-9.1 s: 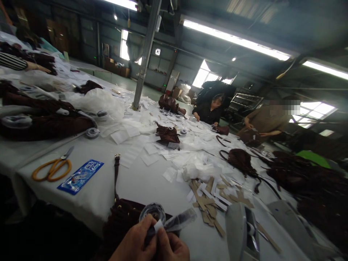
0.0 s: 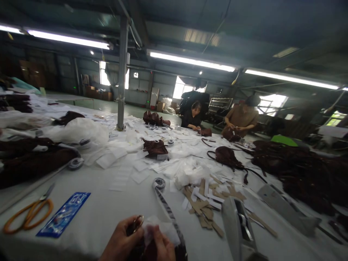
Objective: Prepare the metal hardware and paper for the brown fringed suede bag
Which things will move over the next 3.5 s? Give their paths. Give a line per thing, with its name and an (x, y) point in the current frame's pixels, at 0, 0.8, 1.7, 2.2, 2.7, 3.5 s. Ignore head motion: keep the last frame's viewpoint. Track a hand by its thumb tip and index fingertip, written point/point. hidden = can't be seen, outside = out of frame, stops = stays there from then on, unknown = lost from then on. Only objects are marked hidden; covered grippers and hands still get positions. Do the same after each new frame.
brown fringed suede bag: (148, 252) (144, 235) (144, 235) (144, 235) hidden hidden
brown strap with metal buckle: (136, 224) (142, 221) (143, 232) (151, 204) (155, 199) (152, 189)
translucent white paper sleeve: (160, 231) (165, 228) (161, 229) (160, 202) (158, 196) (158, 184)
left hand: (147, 227)/(141, 234) (145, 219)/(144, 230) (150, 229)/(145, 241) (145, 211)/(153, 193) (150, 205)/(149, 176) (143, 200)/(144, 209)
right hand: (155, 224)/(145, 234) (164, 223)/(157, 231) (159, 224)/(152, 232) (161, 199)/(154, 210) (150, 201)/(149, 207) (147, 194)/(146, 203)

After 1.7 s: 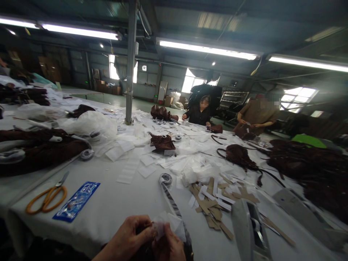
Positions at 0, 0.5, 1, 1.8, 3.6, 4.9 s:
brown strap with metal buckle: (150, 228) (158, 201) (162, 196) (159, 185) (137, 223) (153, 209)
translucent white paper sleeve: (167, 226) (167, 199) (165, 193) (165, 180) (138, 220) (156, 207)
left hand: (157, 227)/(152, 237) (152, 207)/(160, 189) (157, 202)/(157, 172) (150, 195)/(151, 204) (125, 221)/(134, 224) unknown
right hand: (166, 222)/(159, 227) (169, 197)/(161, 207) (157, 198)/(156, 203) (154, 189)/(153, 198) (139, 208)/(138, 213) (158, 191)/(157, 195)

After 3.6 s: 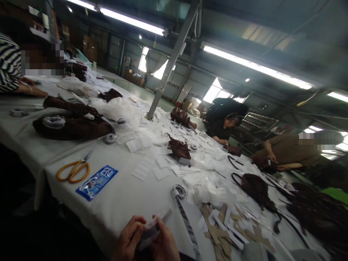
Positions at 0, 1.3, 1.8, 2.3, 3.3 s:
brown strap with metal buckle: (151, 232) (171, 224) (184, 230) (181, 226) (178, 233)
translucent white paper sleeve: (153, 229) (174, 223) (185, 230) (182, 225) (183, 233)
right hand: (157, 217)/(153, 221) (181, 208)/(174, 208) (207, 215)/(189, 216) (202, 209)/(187, 215) (196, 221)/(190, 213)

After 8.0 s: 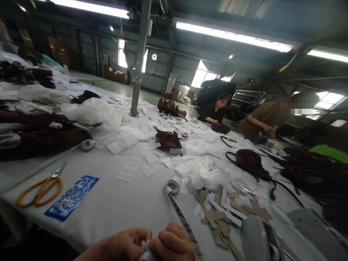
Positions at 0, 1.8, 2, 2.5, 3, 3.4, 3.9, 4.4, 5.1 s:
brown strap with metal buckle: (148, 253) (163, 227) (157, 225) (153, 247) (157, 213) (153, 208) (154, 212) (155, 218) (157, 221)
translucent white paper sleeve: (148, 254) (164, 226) (158, 223) (157, 217) (157, 212) (153, 208) (154, 212) (155, 217) (157, 219)
brown cardboard strip: hidden hidden hidden hidden hidden (203, 202) (215, 202) (164, 223) (161, 230)
left hand: outside/(146, 248) (163, 225)/(164, 232) (160, 219)/(158, 228) (164, 236)/(161, 243) (156, 213)/(154, 215) (150, 206)/(149, 208) unknown

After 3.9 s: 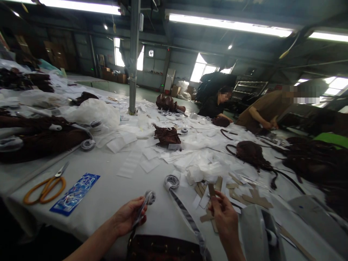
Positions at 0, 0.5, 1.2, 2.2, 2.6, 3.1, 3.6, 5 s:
brown strap with metal buckle: (152, 204) (152, 208) (155, 211) (153, 213) (153, 212) (156, 217) (158, 226) (157, 216)
translucent white paper sleeve: (152, 203) (152, 208) (155, 210) (153, 211) (153, 210) (157, 216) (159, 224) (157, 215)
brown cardboard strip: (212, 191) (161, 213) (159, 219) (162, 216) (160, 223) (160, 221) (159, 213) hidden
right hand: (210, 197)/(209, 194) (165, 215)/(160, 219) (158, 216)/(155, 218) (161, 215)/(155, 222) (158, 215)/(154, 220) (158, 210)/(154, 216) (159, 220)/(156, 221) unknown

